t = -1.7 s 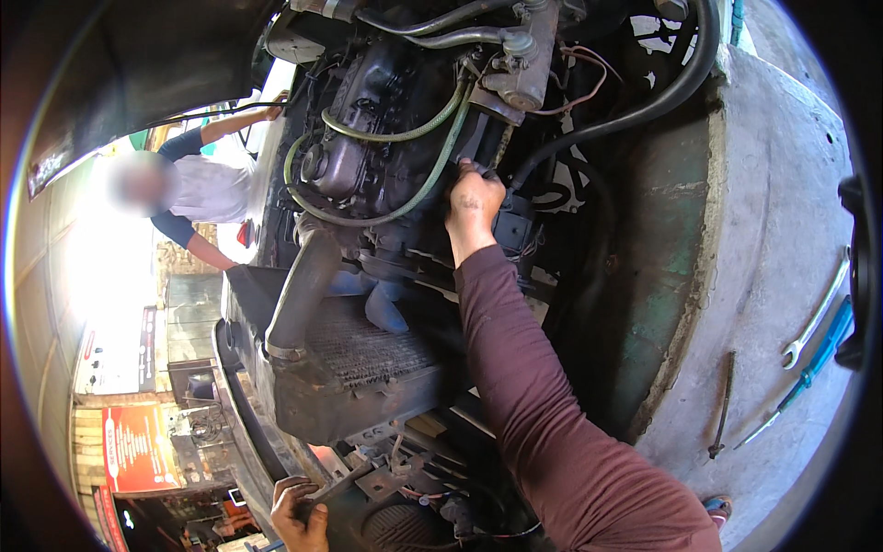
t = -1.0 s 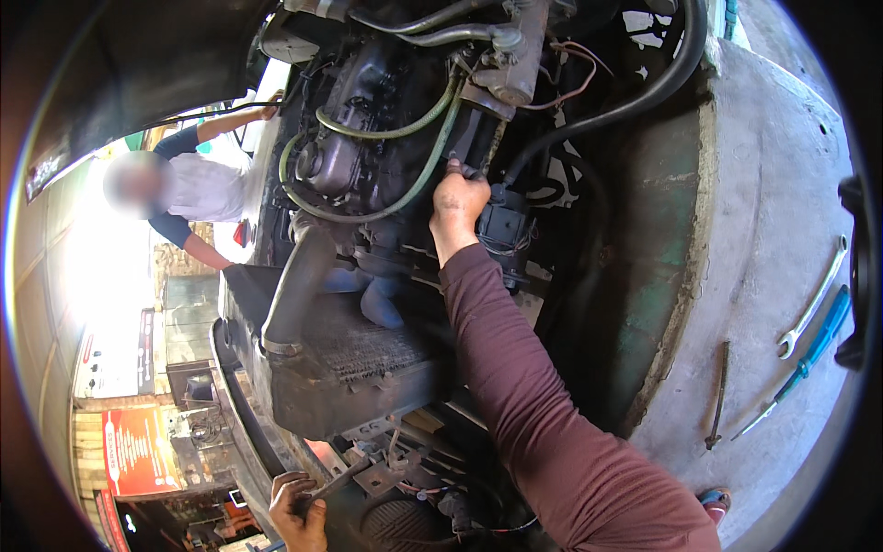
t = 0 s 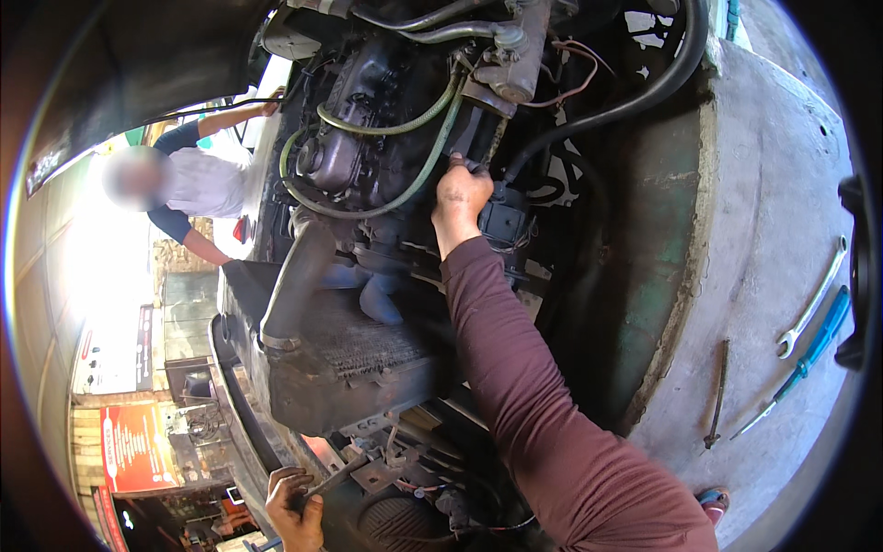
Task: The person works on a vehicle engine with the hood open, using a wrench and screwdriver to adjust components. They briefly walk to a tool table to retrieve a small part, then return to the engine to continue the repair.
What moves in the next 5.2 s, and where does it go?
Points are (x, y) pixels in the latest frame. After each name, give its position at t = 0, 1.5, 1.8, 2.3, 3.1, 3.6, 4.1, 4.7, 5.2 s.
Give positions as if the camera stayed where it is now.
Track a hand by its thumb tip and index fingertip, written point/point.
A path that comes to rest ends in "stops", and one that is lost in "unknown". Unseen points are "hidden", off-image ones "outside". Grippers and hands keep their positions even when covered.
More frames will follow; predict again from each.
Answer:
small dark metal spacer: (469, 166) (469, 169) (473, 163) (471, 167) (451, 182) (463, 183) (462, 187) hidden hidden
left hand: (319, 496)/(311, 484) (323, 496)/(312, 484) (311, 495)/(302, 476) (321, 497)/(311, 484) (316, 497)/(305, 481) (312, 495)/(303, 478) (307, 498)/(295, 480) (297, 427)/(294, 417) (297, 413)/(291, 400)
right hand: (454, 153)/(453, 161) (454, 150)/(455, 161) (456, 150)/(458, 160) (455, 150)/(453, 159) (437, 168)/(436, 178) (451, 174)/(449, 179) (443, 185)/(441, 186) unknown

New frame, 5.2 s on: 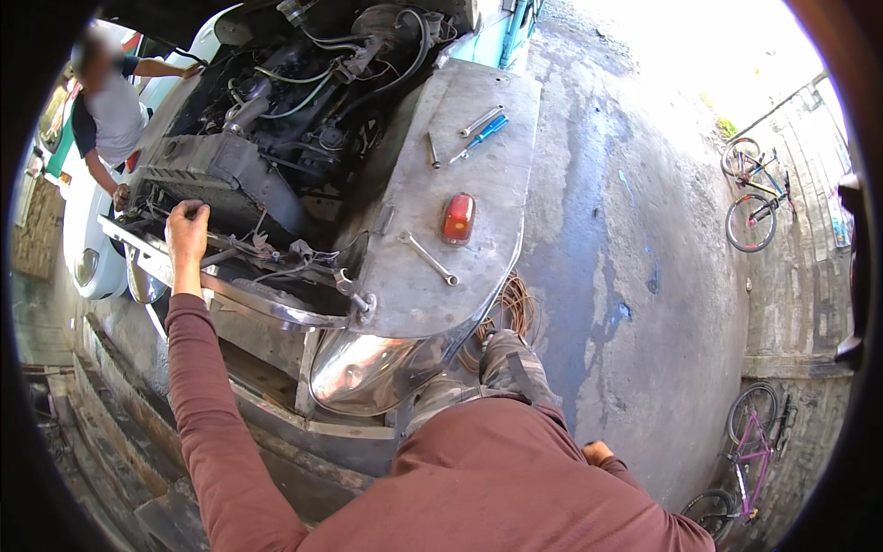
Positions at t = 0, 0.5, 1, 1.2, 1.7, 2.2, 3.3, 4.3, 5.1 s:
long metal bolt: (433, 149) (433, 149) (433, 149) (436, 131) (483, 65) (450, 92) (455, 90) (453, 90) hidden
small dark metal spacer: (579, 183) (585, 217) (614, 197) (612, 183) (508, 87) (358, 128) hidden hidden hidden
short black hose with brass fitting: (387, 143) (387, 143) (387, 143) (387, 143) (387, 143) (387, 143) (387, 143) (366, 123) (350, 119)
left hand: (202, 206)/(197, 204) (401, 196)/(390, 176) (414, 171)/(397, 177) (438, 142)/(435, 150) (494, 76)/(489, 79) (367, 131)/(359, 137) (358, 131)/(356, 138) (364, 144)/(346, 150) (353, 146)/(347, 150)
right hand: (571, 451)/(581, 447) (580, 227)/(578, 215) (613, 204)/(606, 196) (610, 188)/(603, 182) (497, 80)/(489, 89) (464, 95)/(459, 91) stops

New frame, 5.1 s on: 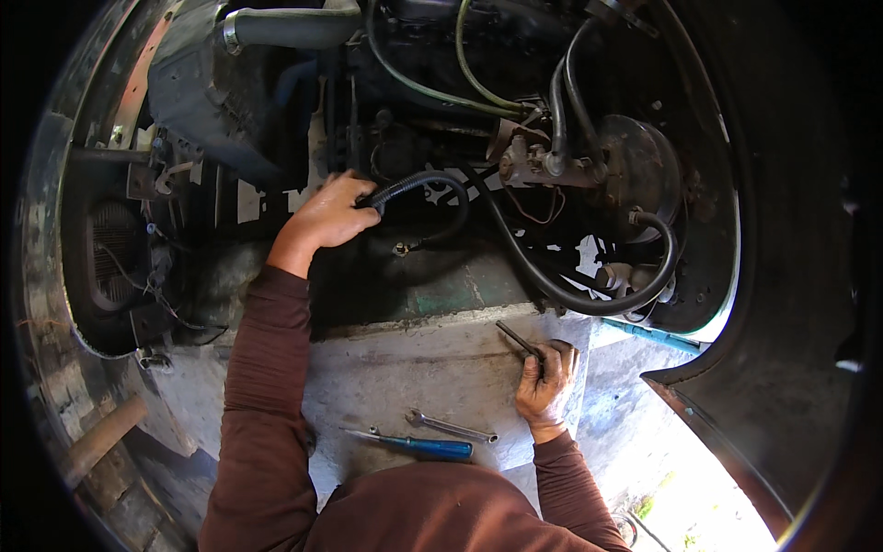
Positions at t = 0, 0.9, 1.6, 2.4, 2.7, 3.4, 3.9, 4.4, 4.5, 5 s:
short black hose with brass fitting: (435, 177) (374, 222) (438, 196) (460, 197) (455, 181) (452, 177) hidden hidden hidden hidden
left hand: (375, 212)/(373, 199) (410, 175)/(405, 180) (423, 159)/(408, 149) (464, 191)/(470, 197) (443, 177)/(444, 170) (438, 138)/(428, 124) (435, 142)/(429, 127) (429, 142)/(430, 127) (430, 141)/(431, 127) (431, 135)/(427, 131)

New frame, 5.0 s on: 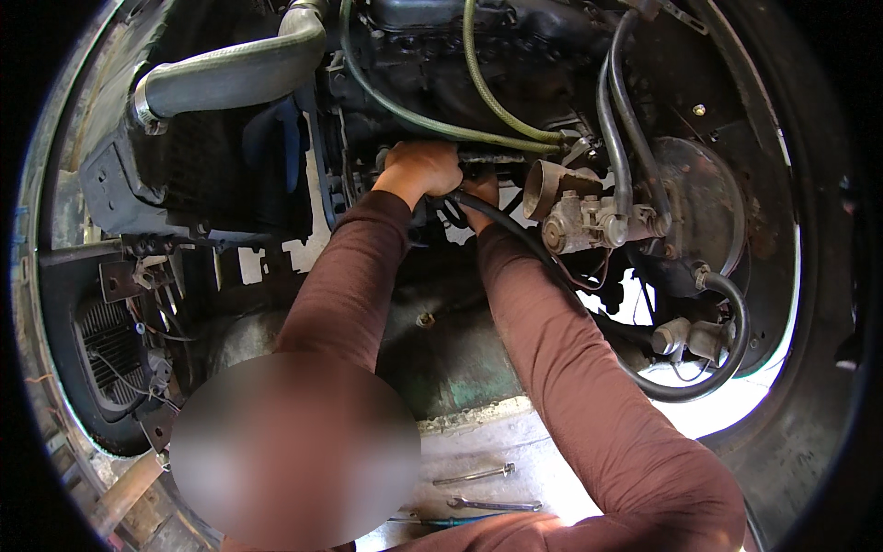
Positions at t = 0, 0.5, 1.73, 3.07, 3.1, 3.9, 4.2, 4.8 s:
left hand: (448, 169)/(443, 161) (458, 169)/(449, 148) (471, 158)/(465, 138) (477, 148)/(465, 141) (478, 145)/(467, 139) (475, 147)/(462, 153) (468, 149)/(452, 137) (462, 192)/(455, 177)
right hand: (453, 171)/(463, 151) (454, 176)/(455, 166) (449, 166)/(444, 164) (497, 158)/(504, 145) (496, 158)/(503, 145) (470, 174)/(481, 157) (458, 210)/(467, 196) (471, 160)/(457, 166)

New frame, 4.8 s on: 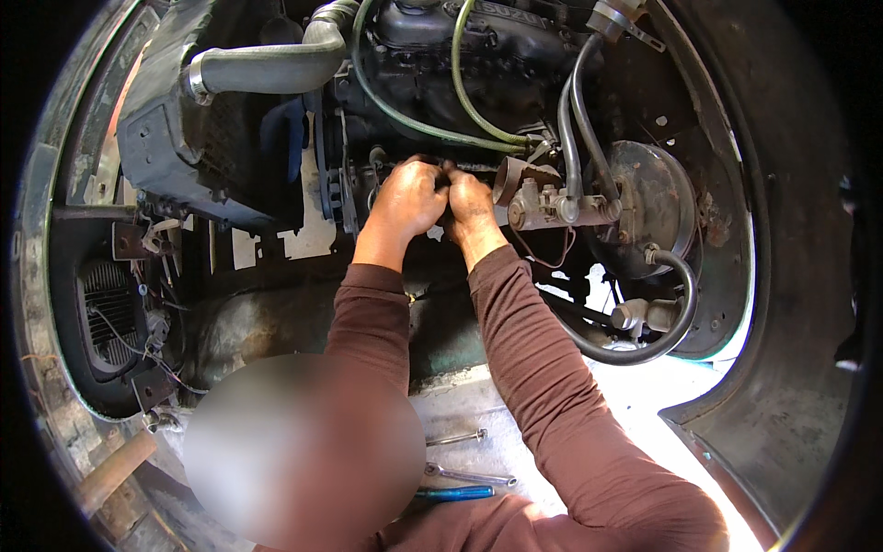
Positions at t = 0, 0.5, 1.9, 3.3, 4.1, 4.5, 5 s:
long metal bolt: (453, 439) (453, 439) (453, 439) (453, 439) (484, 339) (453, 201) hidden
left hand: (445, 188)/(440, 176) (440, 174)/(440, 145) (422, 154)/(418, 139) (431, 148)/(405, 138) (431, 148)/(409, 139) (431, 152)/(405, 145) (432, 152)/(405, 146)
right hand: (454, 162)/(442, 168) (454, 168)/(450, 160) (464, 145)/(455, 142) (473, 320)/(470, 294) (471, 340)/(471, 330) (462, 180)/(456, 190) (458, 184)/(461, 192)

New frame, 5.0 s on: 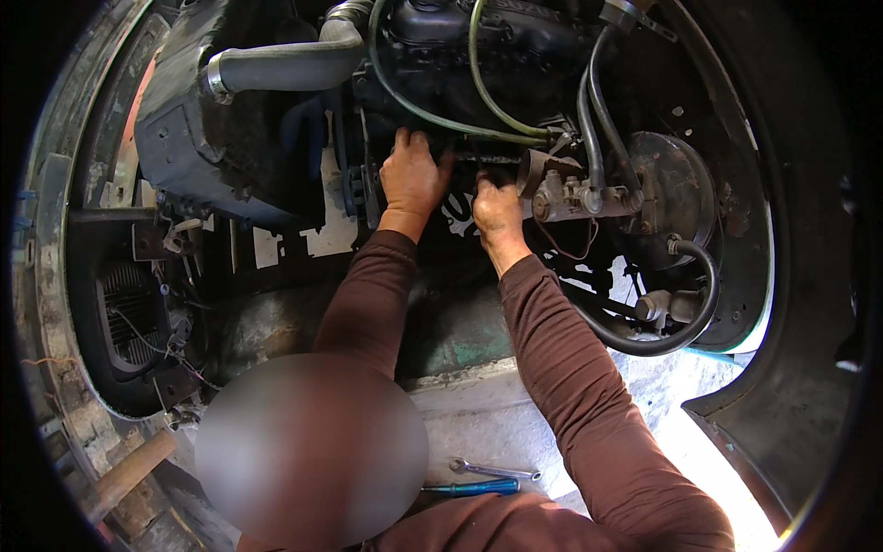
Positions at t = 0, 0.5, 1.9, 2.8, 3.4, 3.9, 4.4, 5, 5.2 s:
long metal bolt: hidden hidden (457, 171) (458, 157) (452, 156) (450, 156) (448, 157) (455, 158) (456, 152)
left hand: (450, 148)/(423, 142) (449, 150)/(421, 143) (443, 147)/(417, 141) (414, 141)/(393, 120) (402, 215)/(392, 198) (391, 206)/(382, 186) (400, 208)/(388, 186) stops
right hand: (477, 178)/(480, 187) (476, 170)/(476, 174) (474, 151)/(475, 150) (463, 140)/(450, 144) (471, 139)/(462, 138) (471, 133)/(458, 133) (475, 134)/(471, 139) (482, 132)/(470, 134) (468, 133)/(471, 139)

